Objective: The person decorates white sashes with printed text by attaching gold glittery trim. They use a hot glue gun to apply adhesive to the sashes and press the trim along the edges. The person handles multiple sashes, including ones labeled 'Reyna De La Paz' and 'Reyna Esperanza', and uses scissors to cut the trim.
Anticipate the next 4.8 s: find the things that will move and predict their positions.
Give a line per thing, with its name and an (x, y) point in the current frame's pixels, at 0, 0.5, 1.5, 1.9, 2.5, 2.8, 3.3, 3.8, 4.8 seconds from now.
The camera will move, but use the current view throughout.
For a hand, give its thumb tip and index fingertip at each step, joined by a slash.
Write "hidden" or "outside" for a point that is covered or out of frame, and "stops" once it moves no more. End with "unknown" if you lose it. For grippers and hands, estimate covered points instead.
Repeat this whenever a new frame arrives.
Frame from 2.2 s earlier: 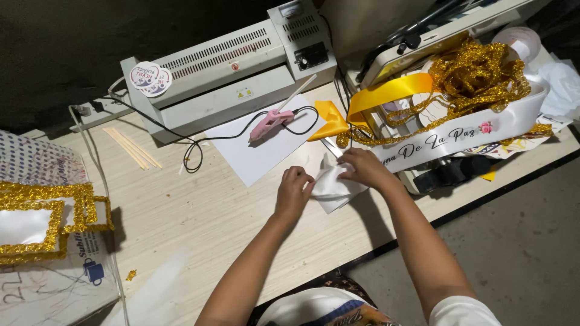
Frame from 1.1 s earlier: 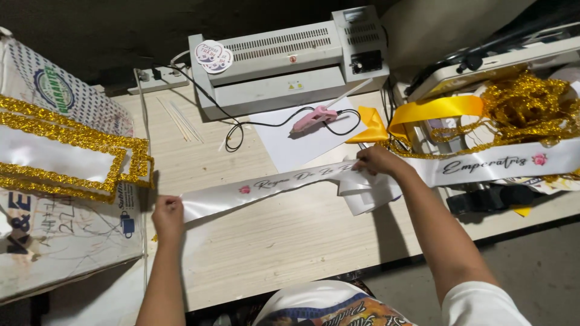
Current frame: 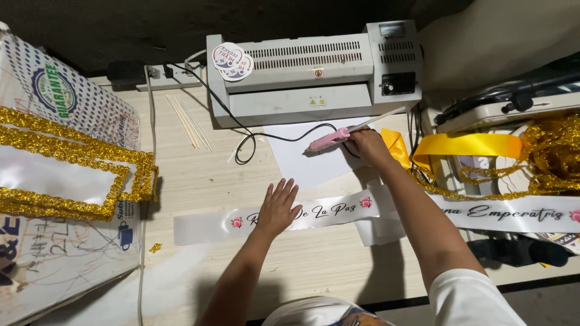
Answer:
white 'Reyna De La Paz' sash: (304, 214) (302, 213) (302, 213) (301, 207) (287, 209) (288, 210) (288, 212) (288, 214) (280, 215)
pink hot glue gun: (331, 139) (321, 138) (315, 136) stops
white 'Reyna Emperatriz' sash stack: (503, 214) (503, 214) (503, 214) (491, 206) (482, 205) stops
left hand: (301, 206)/(296, 186) (287, 199)/(283, 182) (278, 197)/(271, 182) (312, 234)/(310, 211) (325, 230)/(326, 208) (324, 229)/(326, 208) (324, 229)/(324, 211) (326, 229)/(325, 214) (425, 235)/(422, 212)
right hand: (349, 142)/(349, 136) (338, 141)/(334, 133) (330, 147)/(334, 141) (364, 197)/(374, 184) (403, 196)/(419, 186) (453, 182)/(454, 176) (420, 213)/(421, 204) (399, 223)/(398, 207) (426, 210)/(435, 192)

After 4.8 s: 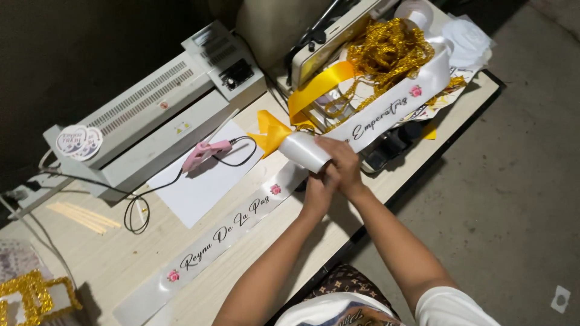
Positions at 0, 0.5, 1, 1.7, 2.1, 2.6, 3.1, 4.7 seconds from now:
white 'Reyna Emperatriz' sash stack: (373, 122) (416, 100) (461, 56) (473, 75) (446, 91) (515, 51) stops
bundle of gold glitter trim: (388, 53) (388, 53) (388, 53) (388, 53) (388, 53) (388, 63) (389, 65) (401, 57)
left hand: (338, 174)/(331, 158) (360, 133)/(359, 127) (364, 117)/(358, 104) (362, 155)/(353, 151) (353, 167)/(352, 168) (387, 123)/(381, 120) (372, 108)/(360, 87) (330, 140)/(328, 134)
right hand: (324, 156)/(317, 139) (377, 115)/(382, 96) (513, 22)/(509, 13) (540, 15)/(535, 11) (505, 60)/(493, 45) (417, 69)/(423, 23) (424, 59)/(413, 47) (416, 83)/(402, 58)

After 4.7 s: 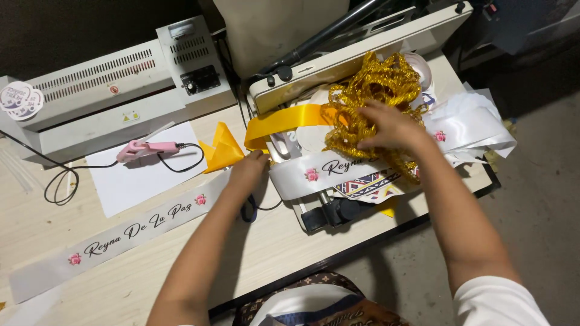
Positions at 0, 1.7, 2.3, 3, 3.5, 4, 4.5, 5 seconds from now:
white 'Reyna Esperanza' sash: hidden hidden hidden hidden (385, 153) (413, 149) (396, 157) (396, 164)
bundle of gold glitter trim: (373, 104) (469, 50) (380, 54) (359, 96) stops
left hand: (264, 167)/(266, 160) (325, 128)/(320, 113) (301, 191)/(313, 177) (298, 190)/(303, 186) (285, 182)/(284, 187) (285, 179)/(286, 183) (286, 175)/(285, 170) (297, 184)/(290, 190)

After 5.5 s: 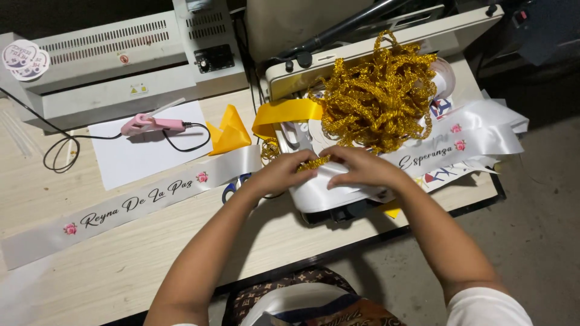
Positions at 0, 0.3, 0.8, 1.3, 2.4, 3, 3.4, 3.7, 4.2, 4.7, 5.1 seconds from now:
white 'Reyna Esperanza' sash: (408, 164) (407, 162) (399, 163) (406, 162) (376, 163) (383, 161) (384, 160) (385, 160) (378, 160) (381, 160) (385, 159)
left hand: (317, 176)/(318, 164) (299, 160)/(300, 149) (312, 191)/(320, 185) (299, 178)/(299, 168) (275, 172)/(281, 175) (273, 169)/(276, 174) (271, 165)/(270, 167) (270, 164)/(268, 170) (269, 160)/(272, 171) (273, 163)/(273, 166) (270, 162)/(267, 164)
right hand: (327, 186)/(321, 158) (338, 169)/(328, 142) (341, 164)/(327, 147) (326, 169)/(321, 153) (281, 184)/(285, 170) (320, 158)/(333, 133) (327, 158)/(337, 139) (319, 168)/(316, 160) (274, 188)/(282, 168) (302, 172)/(296, 159) (333, 148)/(362, 127)

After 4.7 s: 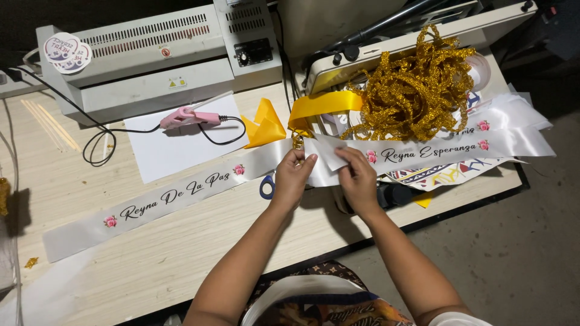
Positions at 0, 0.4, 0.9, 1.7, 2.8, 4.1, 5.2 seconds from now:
left hand: (315, 156)/(313, 159) (310, 155)/(307, 156) (308, 155)/(307, 147) (304, 149)/(311, 151) (310, 150)/(312, 153) (310, 154)/(311, 154) (303, 153)/(313, 149)
right hand: (344, 165)/(338, 151) (380, 140)/(413, 119) (340, 157)/(343, 153) (313, 174)/(324, 160) (327, 163)/(331, 164) (345, 151)/(347, 150) (315, 170)/(322, 149)

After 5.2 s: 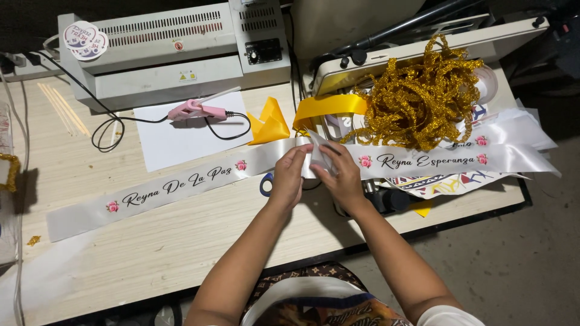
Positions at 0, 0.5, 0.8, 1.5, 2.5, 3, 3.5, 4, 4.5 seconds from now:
left hand: (302, 150)/(312, 148) (322, 162)/(308, 139) (314, 160)/(305, 139) (306, 168)/(315, 146) (307, 160)/(314, 141) (311, 160)/(301, 153) (302, 156)/(299, 156) (306, 150)/(305, 151) (307, 147)/(306, 149)
right hand: (312, 168)/(321, 147) (338, 154)/(334, 146) (370, 138)/(389, 117) (371, 149)/(371, 135) (352, 156)/(349, 155) (386, 135)/(390, 133) (405, 131)/(427, 118) (334, 163)/(336, 153) (312, 176)/(321, 162)

